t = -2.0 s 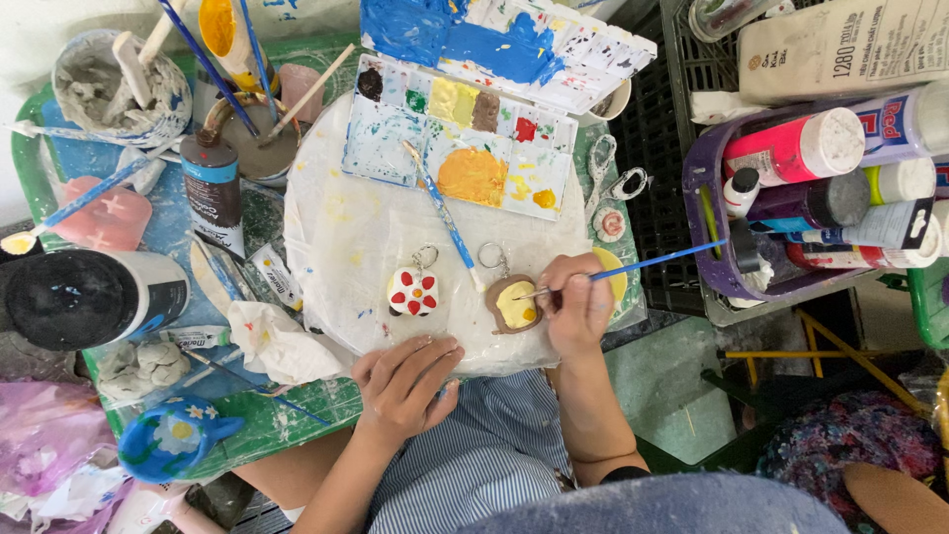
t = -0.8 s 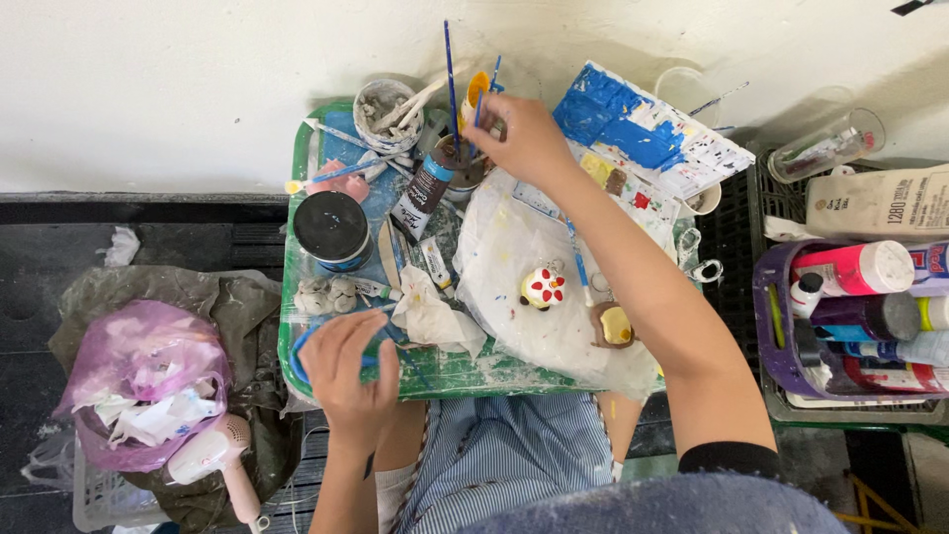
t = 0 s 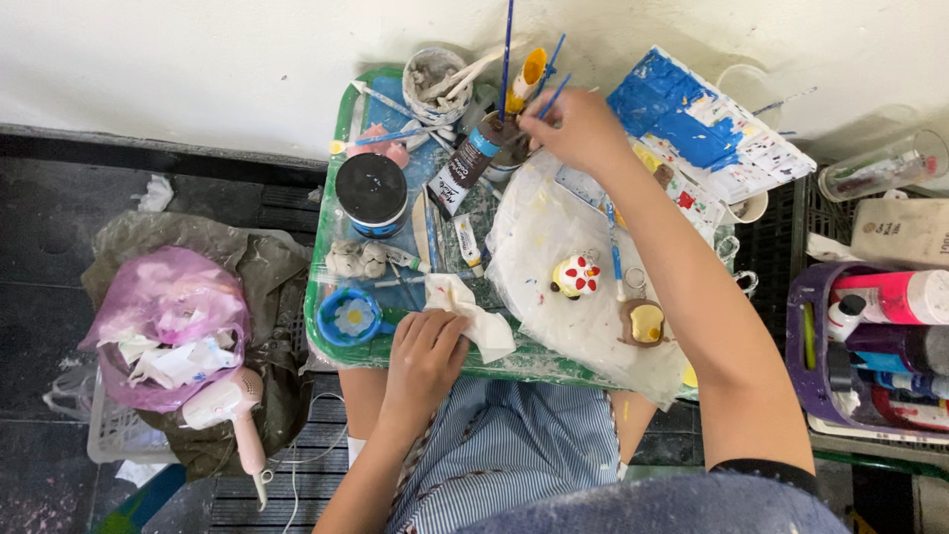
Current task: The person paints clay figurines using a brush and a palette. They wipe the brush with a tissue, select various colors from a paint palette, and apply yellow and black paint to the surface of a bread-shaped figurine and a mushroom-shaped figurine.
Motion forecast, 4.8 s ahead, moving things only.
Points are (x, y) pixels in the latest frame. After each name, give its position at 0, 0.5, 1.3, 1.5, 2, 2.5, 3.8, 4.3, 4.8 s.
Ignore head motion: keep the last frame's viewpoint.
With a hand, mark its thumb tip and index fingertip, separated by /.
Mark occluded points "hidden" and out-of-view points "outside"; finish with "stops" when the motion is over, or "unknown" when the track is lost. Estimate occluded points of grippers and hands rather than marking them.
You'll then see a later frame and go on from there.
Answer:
thin blue paintbrush: (412, 320) (412, 320) (424, 293) (459, 328) (551, 121) (534, 124) (541, 112) stops
crumpled white tissue: (467, 314) (287, 321) (341, 305) (389, 304) (379, 318) (356, 316) (333, 306) (319, 312) (324, 310)
left hand: (464, 338)/(461, 319) (287, 326)/(263, 317) (340, 315)/(316, 297) (396, 322)/(372, 297) (389, 331)/(360, 313) (365, 323)/(336, 309) (328, 314)/(293, 292) (319, 319)/(282, 300) (323, 318)/(287, 299)
right hand: (525, 130)/(533, 125) (476, 335)/(482, 319) (433, 325)/(432, 310) (449, 317)/(441, 307) (541, 103)/(531, 117) (513, 143)/(531, 138) (438, 297)/(429, 267) (456, 305)/(441, 280) (456, 265)/(453, 225)

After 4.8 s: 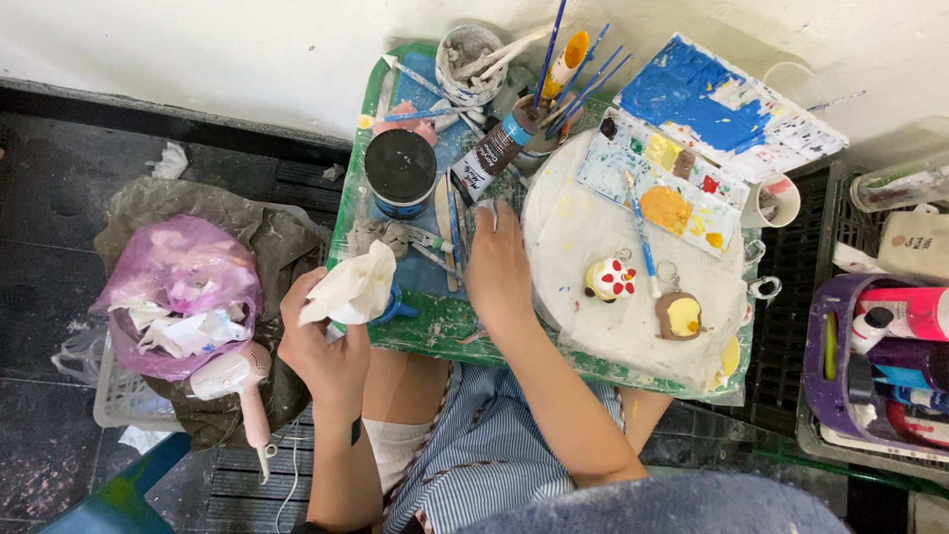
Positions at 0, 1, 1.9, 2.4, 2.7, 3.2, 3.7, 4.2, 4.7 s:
crumpled white tissue: (351, 286) (363, 293) (376, 291) (475, 368) (484, 342) (497, 308) (488, 292) stops
blue-and-white tool with yellow tip: (414, 114) (414, 114) (414, 114) (414, 114) (414, 114) (414, 114) (414, 114) (416, 117) (409, 174)
small white paint tube: (488, 214) hidden (472, 263) stops
left hand: (350, 294)/(315, 272) (365, 301)/(329, 277) (377, 300)/(351, 278) (450, 347)/(459, 330) (473, 265)/(461, 248) (471, 252)/(462, 249) (420, 111)/(415, 109) (390, 111)/(401, 105) (397, 232)/(409, 211)
right hand: (483, 250)/(483, 208) (458, 253)/(478, 215) (496, 334)/(492, 309) (472, 364)/(481, 337) (493, 349)/(501, 324) (481, 344)/(512, 290) (472, 338)/(498, 282) (462, 346)/(454, 320) (474, 359)/(467, 340)

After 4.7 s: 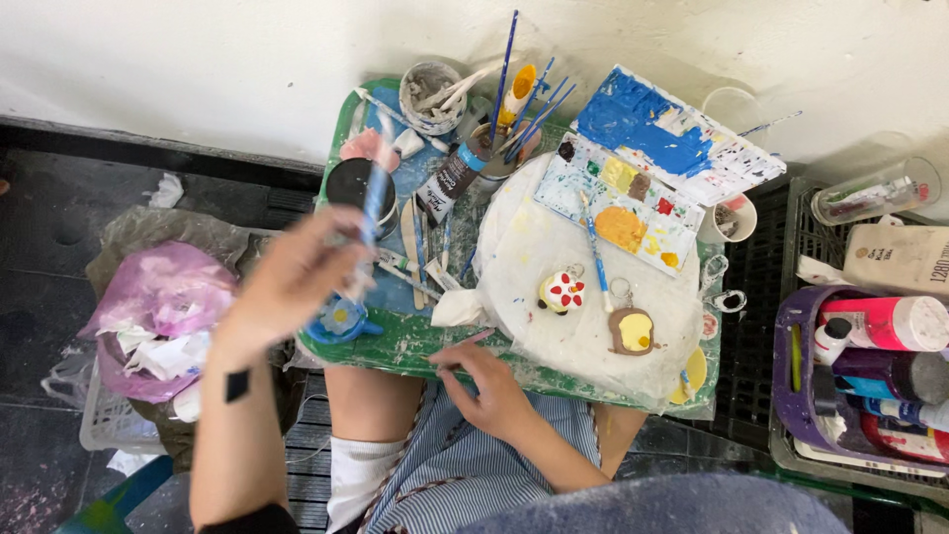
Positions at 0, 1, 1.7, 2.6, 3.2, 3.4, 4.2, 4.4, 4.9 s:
blue-and-white tool with yellow tip: (374, 200) (463, 310) (383, 144) hidden hidden (409, 166) stops
thin dark blue paintbrush: (481, 256) (481, 256) (481, 256) (481, 256) hidden hidden (439, 294) (441, 305) (345, 242)
left hand: (361, 254)/(373, 234) (424, 343)/(436, 321) (367, 156)/(359, 148) (425, 153)/(421, 143) (484, 254)/(486, 255) (475, 264)/(469, 256) (409, 341)/(395, 325) (407, 352)/(400, 333) (353, 238)/(342, 228)
right hand: (445, 375)/(438, 356) (501, 288)/(500, 267) (447, 296)/(446, 266) (459, 298)/(452, 273) (464, 312)/(463, 292) (460, 318)/(459, 294) (489, 266)/(484, 233) (490, 267)/(483, 251) (523, 296)/(542, 262)

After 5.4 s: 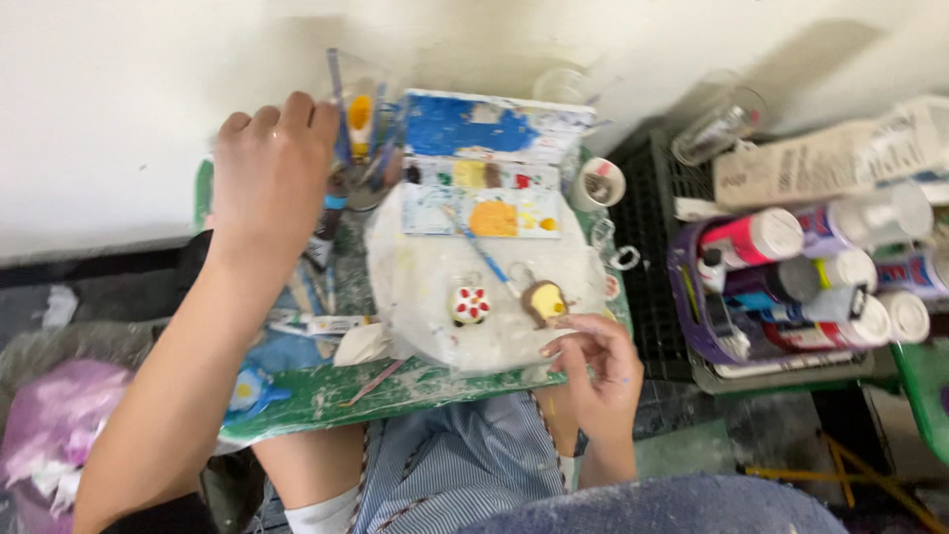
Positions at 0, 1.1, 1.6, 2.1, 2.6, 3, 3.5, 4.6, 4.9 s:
blue-and-white dotting tool: hidden (622, 333) (666, 313) (658, 345) (566, 349) (562, 357) (545, 378) (483, 403) (477, 398)
left hand: (302, 149)/(312, 131) (584, 322)/(596, 298) (590, 344)/(607, 314) (577, 383)/(580, 372) (521, 401)/(515, 386) (489, 392)/(488, 378) (490, 400)/(488, 375) (429, 391)/(436, 378) (422, 390)/(428, 376)
right hand: (567, 342)/(575, 319) (628, 280)/(635, 261) (645, 337)/(637, 322) (611, 361)/(612, 352) (555, 359)/(546, 349) (526, 371)/(528, 358) (507, 384)/(511, 373) (545, 404)/(538, 407) (544, 395)/(531, 397)

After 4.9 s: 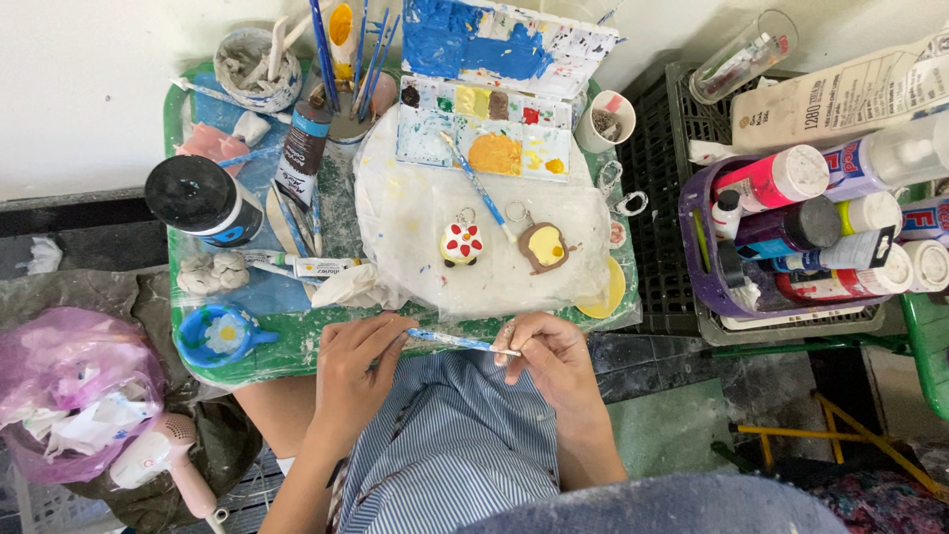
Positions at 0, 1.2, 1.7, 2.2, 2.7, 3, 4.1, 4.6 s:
blue-and-white dotting tool: (457, 341) (429, 346) (419, 348) (466, 348) (616, 287) (630, 204) (438, 48) (492, 28)
left hand: (403, 336)/(409, 322) (406, 348)/(405, 327) (377, 340)/(361, 322) (409, 352)/(397, 332) (364, 315)/(355, 296) (387, 282)/(380, 268) (425, 284)/(421, 261) (424, 285)/(420, 261)
right hand: (529, 341)/(516, 344) (468, 353)/(468, 341) (469, 365)/(467, 349) (461, 346)/(455, 336) (601, 273)/(602, 274) (574, 198)/(570, 195) (416, 86)/(427, 83) (461, 62)/(467, 60)

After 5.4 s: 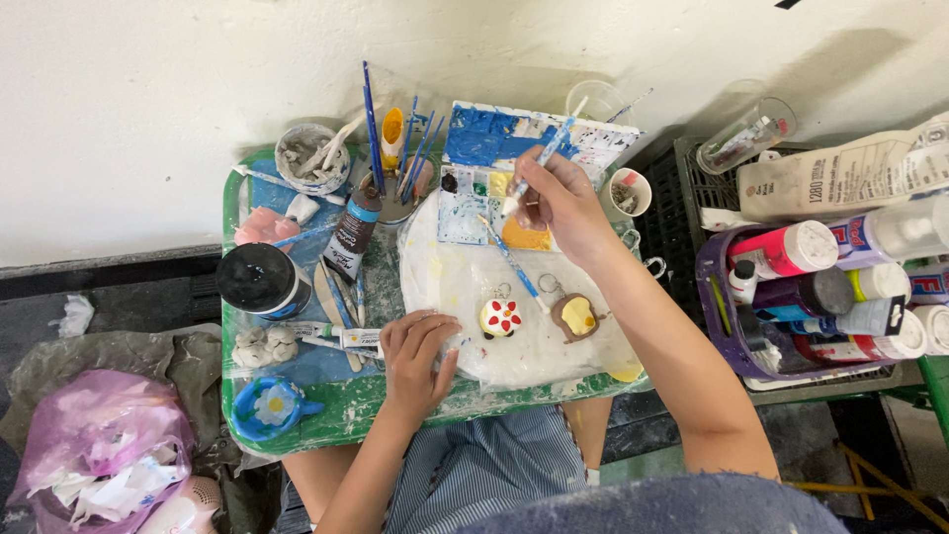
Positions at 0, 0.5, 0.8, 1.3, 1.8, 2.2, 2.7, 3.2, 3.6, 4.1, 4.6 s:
blue-and-white dotting tool: (546, 154) (701, 208) (690, 331) (659, 294) (641, 306) (638, 271) (631, 317) (616, 344) (610, 349) stops
left hand: (455, 348)/(454, 327) (452, 344)/(453, 327) (449, 343)/(449, 323) (487, 366)/(490, 352) (524, 380)/(524, 363) (519, 383)/(522, 368) (528, 387)/(528, 372) stops
right hand: (530, 162)/(526, 179) (659, 213)/(645, 218) (647, 317)/(638, 314) (619, 294)/(607, 301) (607, 302)/(594, 308) (603, 274)/(590, 280) (589, 318)/(577, 326) (572, 336)/(566, 341) (566, 338)/(562, 342) stops

